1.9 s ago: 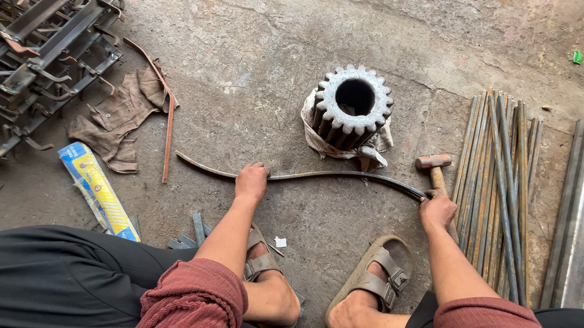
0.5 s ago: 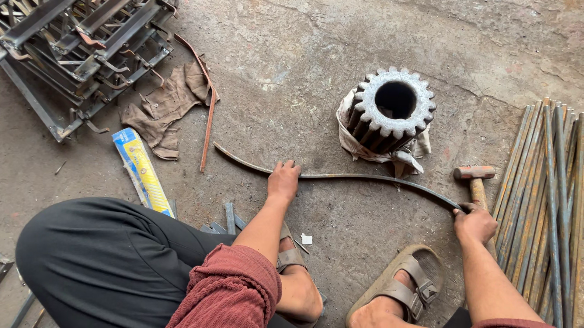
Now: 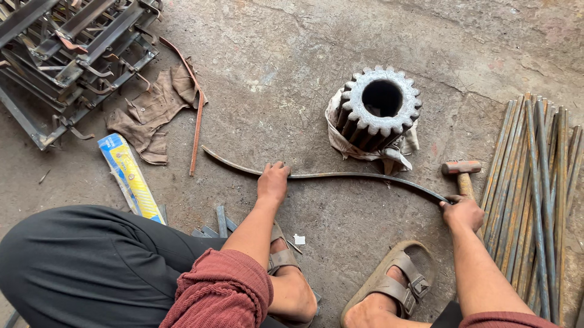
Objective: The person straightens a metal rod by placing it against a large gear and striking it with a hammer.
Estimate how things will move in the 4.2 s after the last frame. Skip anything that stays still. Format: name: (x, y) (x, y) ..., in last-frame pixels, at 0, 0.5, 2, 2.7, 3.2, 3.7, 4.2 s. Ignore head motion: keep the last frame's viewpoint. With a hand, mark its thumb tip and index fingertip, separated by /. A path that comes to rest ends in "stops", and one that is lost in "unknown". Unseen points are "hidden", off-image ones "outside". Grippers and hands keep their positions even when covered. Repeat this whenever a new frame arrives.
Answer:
curved brownish steel rod: (324, 175) (312, 174) (320, 172) (315, 172) (318, 175) (296, 116) (225, 116)
wooden-handled hammer: (465, 188) (465, 188) (465, 188) (465, 188) (466, 191) (473, 173) (455, 76)
left hand: (281, 178)/(288, 172) (280, 174)/(286, 171) (310, 174)/(314, 171) (308, 175)/(312, 170) (318, 179)/(314, 173) (286, 126)/(283, 120) (238, 122)/(243, 116)
right hand: (441, 203)/(451, 197) (440, 203)/(448, 196) (450, 204)/(457, 198) (497, 200)/(495, 190) (459, 219)/(482, 201) (462, 184)/(459, 195) (438, 100)/(434, 107)

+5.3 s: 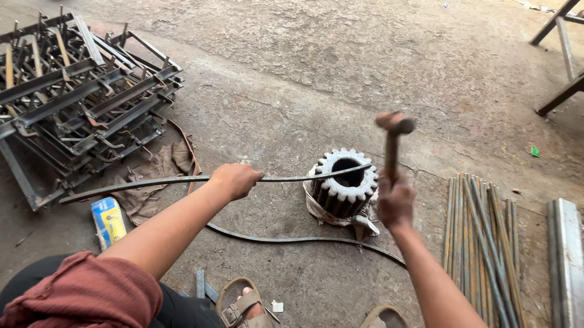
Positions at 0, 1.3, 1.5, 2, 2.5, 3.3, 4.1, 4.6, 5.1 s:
curved brownish steel rod: (239, 179) (312, 232) (310, 232) (315, 232) (316, 233) (324, 235) (316, 234) stops
wooden-handled hammer: (391, 157) (455, 242) stops
left hand: (251, 183)/(256, 180) (304, 234)/(310, 228) (308, 234)/(310, 229) (296, 233)/(300, 231) (295, 236)/(299, 235) (309, 236)/(310, 233) stops
right hand: (381, 176)/(381, 182) (428, 267)/(434, 260) (422, 267)/(426, 258) (424, 265)/(429, 257) (432, 265)/(432, 258) (430, 266)/(434, 259) (427, 271)/(433, 263) (431, 268)/(435, 262) (433, 267)/(438, 261)

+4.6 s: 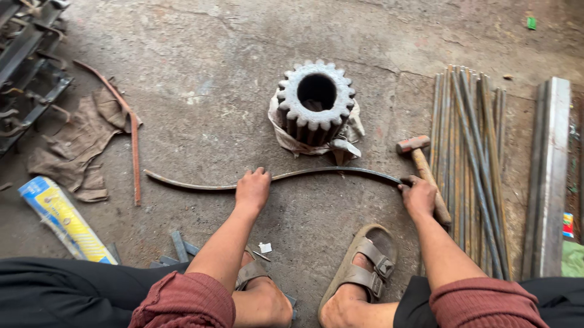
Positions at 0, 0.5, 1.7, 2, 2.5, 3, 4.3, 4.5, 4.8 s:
curved brownish steel rod: (277, 177) (279, 176) (269, 138) (257, 133) (254, 130) (264, 131) (273, 163) (260, 170) (269, 177)
wooden-handled hammer: (422, 166) (422, 166) (498, 108) (433, 78) (334, 109) (348, 84) (419, 161) stops
left hand: (262, 181)/(264, 180) (264, 183)/(265, 179) (240, 154)/(245, 147) (240, 143)/(244, 137) (240, 142)/(246, 136) (251, 143)/(256, 136) (246, 181)/(256, 170) (244, 179)/(247, 173) (256, 183)/(260, 179)
right hand: (400, 185)/(403, 178) (402, 182)/(407, 174) (463, 127)/(458, 134) (416, 106)/(416, 114) (334, 127)/(340, 124) (329, 121)/(337, 124) (405, 148)/(411, 140) (395, 174)/(398, 167) (395, 190)/(397, 182)

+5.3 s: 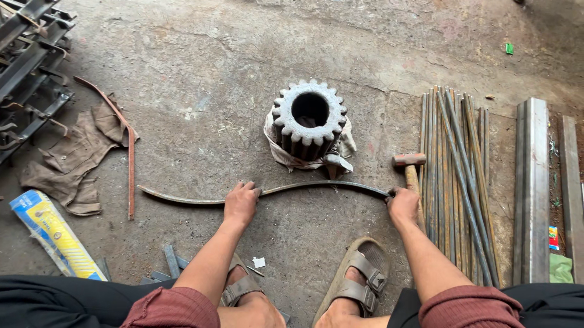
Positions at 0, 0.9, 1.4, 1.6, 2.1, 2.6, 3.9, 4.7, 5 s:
curved brownish steel rod: (266, 191) (269, 191) (269, 190) (274, 190) (278, 191) (279, 192) (266, 193) stops
left hand: (255, 199)/(258, 195) (254, 197)/(258, 193) (256, 195)/(261, 191) (263, 195)/(270, 187) (283, 192)/(288, 177) (250, 204)/(259, 185) (239, 205)/(238, 198) (234, 202)/(237, 197) (235, 203)/(239, 196)
right hand: (387, 199)/(391, 191) (397, 197)/(393, 190) (398, 198)/(395, 193) (393, 199)/(392, 191) (394, 201)/(395, 192) (390, 202)/(393, 193) stops

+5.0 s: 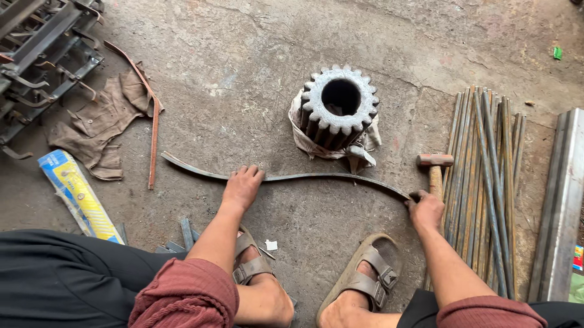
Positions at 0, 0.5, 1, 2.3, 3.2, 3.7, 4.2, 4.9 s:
curved dark gray steel rod: (287, 179) (297, 177) (285, 175) (285, 176) (292, 177) (293, 178) (291, 182) (290, 44)
left hand: (253, 182)/(258, 175) (256, 181)/(260, 178) (253, 183)/(259, 177) (272, 179)/(276, 175) (278, 180)/(280, 175) (291, 189)/(306, 173) (280, 183)/(281, 180) (307, 69)/(299, 68)
right hand: (407, 201)/(413, 195) (411, 200)/(414, 192) (406, 199)/(412, 191) (404, 200)/(408, 192) (408, 203)/(409, 194) (403, 203)/(409, 195) (410, 205)/(421, 200) (412, 127)/(431, 115)

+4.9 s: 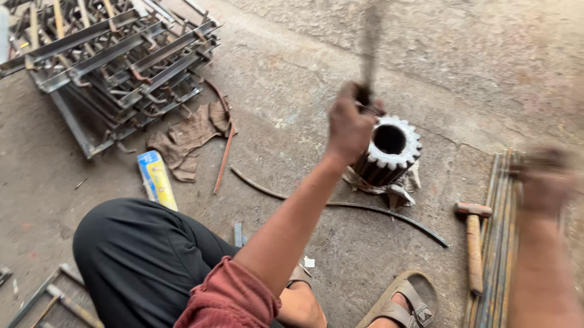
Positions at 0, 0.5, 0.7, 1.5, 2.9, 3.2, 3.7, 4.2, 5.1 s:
curved dark gray steel rod: (367, 87) (318, 164) (324, 196) (331, 203) (333, 202) (340, 204) (328, 202) (326, 197) (328, 151)
wooden-handled hammer: (474, 237) (474, 237) (474, 237) (474, 237) (474, 237) (474, 237) (474, 237) (474, 237) (479, 137)
left hand: (376, 104)/(370, 103) (301, 152)/(305, 154) (301, 184)/(302, 187) (304, 194)/(304, 206) (296, 194)/(296, 196) (300, 193)/(300, 195) (294, 193)/(295, 196) (322, 204)/(321, 195) (319, 155)/(312, 155)
right hand: (451, 163)/(468, 156) (430, 215)/(431, 214) (425, 231)/(429, 224) (426, 232)/(434, 226) (442, 242)/(450, 237) (443, 243)/(453, 240) (442, 241)/(449, 236) (470, 241)/(489, 232) (464, 153)/(460, 163)

